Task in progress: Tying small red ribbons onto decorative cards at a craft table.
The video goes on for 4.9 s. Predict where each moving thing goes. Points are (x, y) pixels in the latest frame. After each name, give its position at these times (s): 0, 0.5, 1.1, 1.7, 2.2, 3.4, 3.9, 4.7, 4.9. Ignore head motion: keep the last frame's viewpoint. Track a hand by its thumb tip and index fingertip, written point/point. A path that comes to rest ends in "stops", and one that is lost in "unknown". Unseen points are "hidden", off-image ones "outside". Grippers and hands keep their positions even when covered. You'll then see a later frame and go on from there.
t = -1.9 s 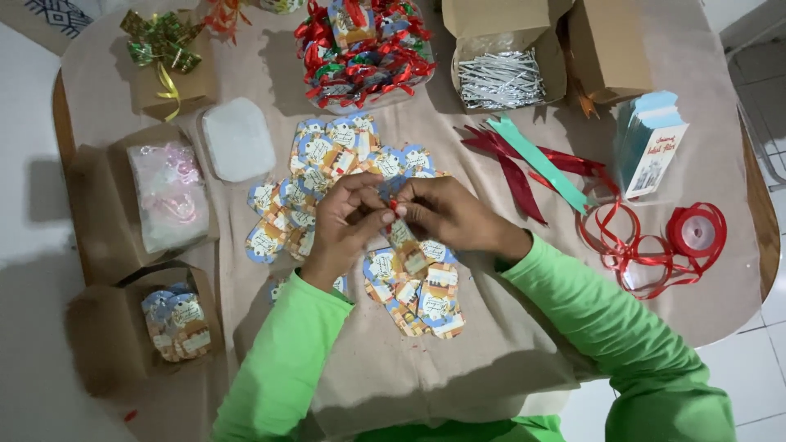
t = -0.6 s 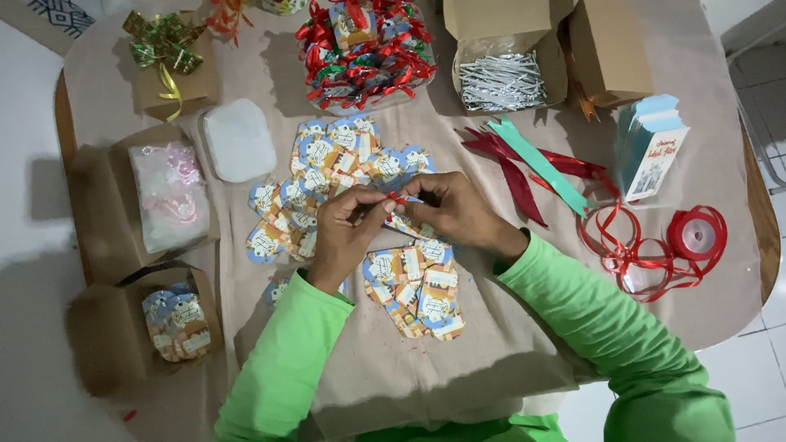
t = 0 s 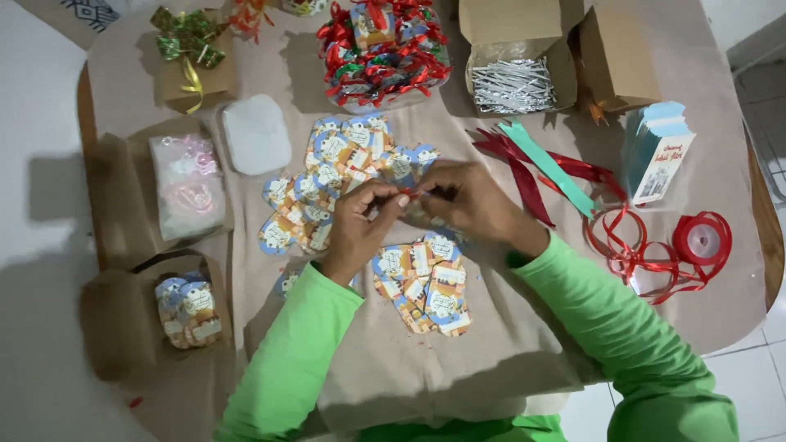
illustrated card with red bow: (421, 211) (420, 37) (397, 36) hidden hidden hidden hidden hidden hidden
left hand: (405, 197)/(403, 200) (391, 192)/(399, 183) (394, 195)/(405, 189) (396, 198)/(405, 193) (404, 200)/(410, 196) (411, 206)/(420, 205) (411, 214)/(413, 212) (392, 197)/(403, 195) (394, 200)/(403, 197)
right hand: (415, 200)/(414, 196) (438, 33)/(444, 24) (430, 14)/(417, 10) (422, 49)/(403, 40) (525, 147)/(516, 139) (536, 166)/(531, 154) (414, 177)/(417, 167) (405, 197)/(396, 190) (399, 205)/(393, 203)

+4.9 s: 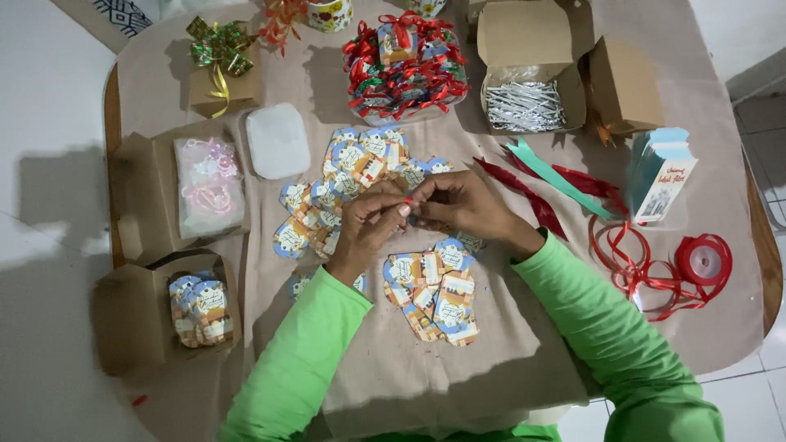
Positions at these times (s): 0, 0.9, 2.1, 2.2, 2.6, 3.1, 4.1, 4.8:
small red ribbon piece: (409, 203) (420, 203) (416, 191) (415, 191) (418, 197) (424, 208) (424, 218) (427, 218)
left hand: (409, 206)/(417, 204) (411, 206)/(418, 200) (414, 206)/(412, 196) (414, 205)/(412, 197) (418, 208)/(413, 201) (423, 215)/(422, 211) stops
right hand: (413, 212)/(407, 209) (421, 207)/(419, 201) (419, 200)/(420, 192) (417, 204)/(415, 191) (423, 210)/(417, 175) (428, 218)/(420, 187) (422, 212)/(428, 213) (425, 217)/(425, 210)

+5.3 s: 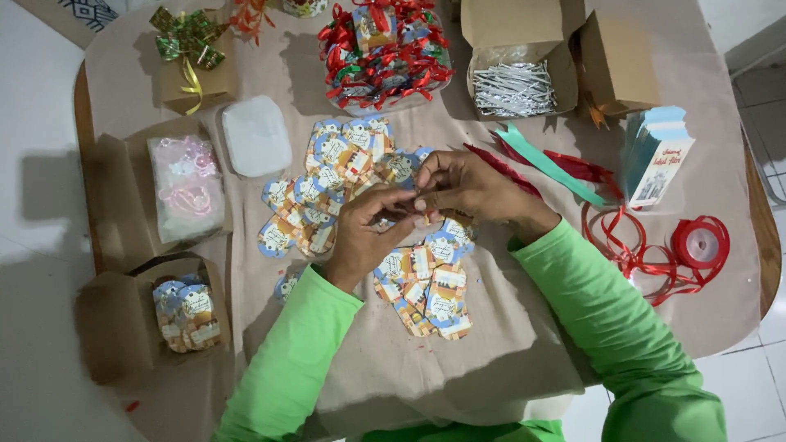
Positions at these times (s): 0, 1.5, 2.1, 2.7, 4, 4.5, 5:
small red ribbon piece: (418, 206) (414, 205) (396, 188) (387, 181) (396, 191) (394, 200) (398, 204)
silver twist tie: hidden hidden hidden (518, 68) (381, 186) stops
left hand: (418, 215)/(412, 191) (405, 206)/(410, 201) (390, 194)/(391, 189) (382, 188)/(384, 184) (390, 193)/(391, 195) stops
right hand: (419, 208)/(412, 189) (469, 142)/(457, 131) (527, 83)/(518, 85) (545, 66)/(531, 79) (397, 203)/(399, 185) (404, 197)/(394, 191) (402, 195)/(395, 186)

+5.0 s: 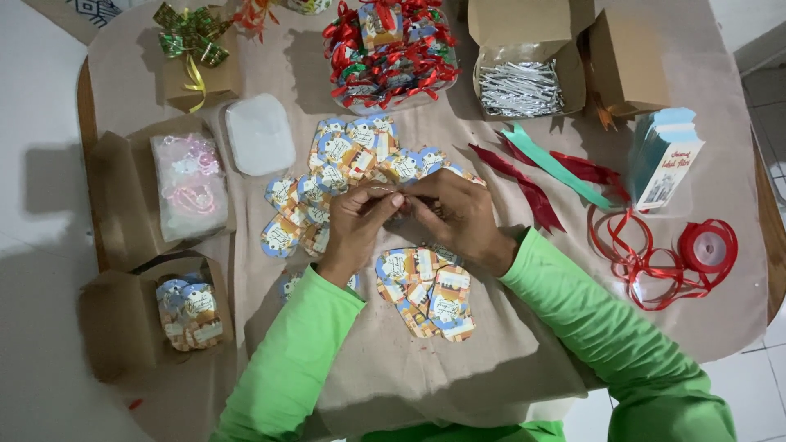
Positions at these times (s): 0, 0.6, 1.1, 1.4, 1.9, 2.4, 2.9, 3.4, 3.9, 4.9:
small red ribbon piece: (403, 205) (404, 205) (405, 204) (406, 209) (406, 195) (401, 188) (406, 198) (404, 200) (416, 208) (413, 203)
silver twist tie: (388, 188) hidden hidden hidden hidden (411, 184) (402, 186) hidden hidden hidden
left hand: (399, 198)/(401, 197) (397, 202)/(400, 200) (402, 202)/(403, 197) (400, 200)/(404, 202) (405, 203)/(404, 201) (398, 198)/(397, 201) (405, 204)/(404, 206) (406, 204)/(410, 195) (407, 219)/(412, 224) (390, 213)/(399, 217)
right hand: (407, 196)/(401, 187) (410, 201)/(397, 196) (413, 202)/(408, 197) (415, 200)/(412, 196) (414, 197)/(408, 190) (425, 190)/(420, 175) (417, 198)/(405, 190) (424, 195)/(420, 200) (426, 200)/(422, 209) (451, 159)/(436, 149)

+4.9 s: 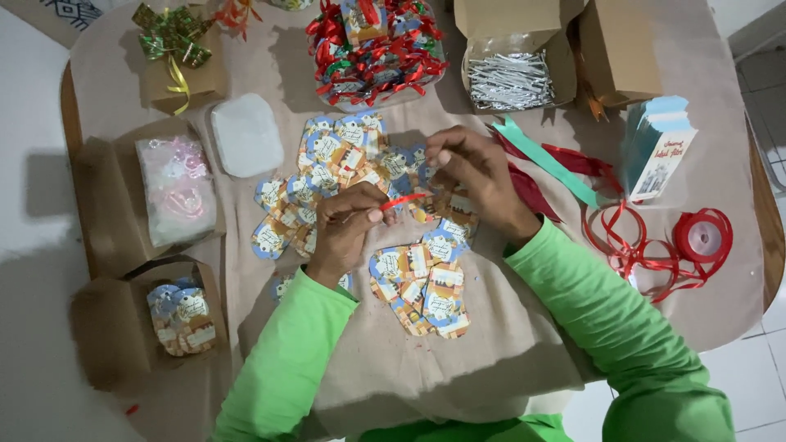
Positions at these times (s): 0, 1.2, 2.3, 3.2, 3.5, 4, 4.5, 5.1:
small red ribbon piece: (403, 200) (411, 226) (408, 229) (410, 237) (407, 231) (401, 206) (397, 195) (399, 192)
left hand: (380, 211)/(389, 215) (394, 225)/(402, 232) (399, 239)/(396, 242) (401, 240)/(401, 241) (401, 237)/(403, 234) (389, 206)/(395, 199) (386, 200)/(397, 196) (401, 202)/(401, 197)
right hand: (440, 155)/(426, 144) (421, 225)/(416, 229) (421, 218)/(409, 215) (419, 248)/(415, 248) (418, 242)/(414, 240) (402, 219)/(397, 212) (401, 206)/(400, 199) (407, 198)/(402, 190)

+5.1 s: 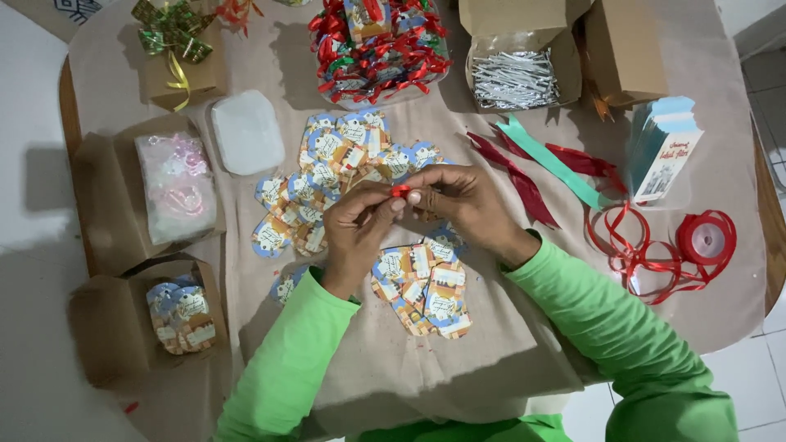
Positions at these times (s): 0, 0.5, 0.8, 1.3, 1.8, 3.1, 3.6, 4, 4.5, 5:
small red ribbon piece: (400, 192) (409, 202) (412, 208) (417, 212) (413, 211) (412, 206) (401, 191) stops
left hand: (403, 201)/(403, 196) (403, 203)/(404, 190) (407, 207)/(413, 194) (408, 207)/(413, 194) (401, 204)/(407, 199) (396, 203)/(403, 207) (387, 194)/(392, 198) stops
right hand: (409, 198)/(404, 189) (418, 195)/(410, 180) (416, 200)/(412, 186) (415, 205)/(409, 189) (410, 202)/(403, 198) (407, 194)/(411, 183) (394, 212)/(392, 192) (399, 205)/(398, 194) (401, 207)/(400, 192) (398, 208)/(397, 209)

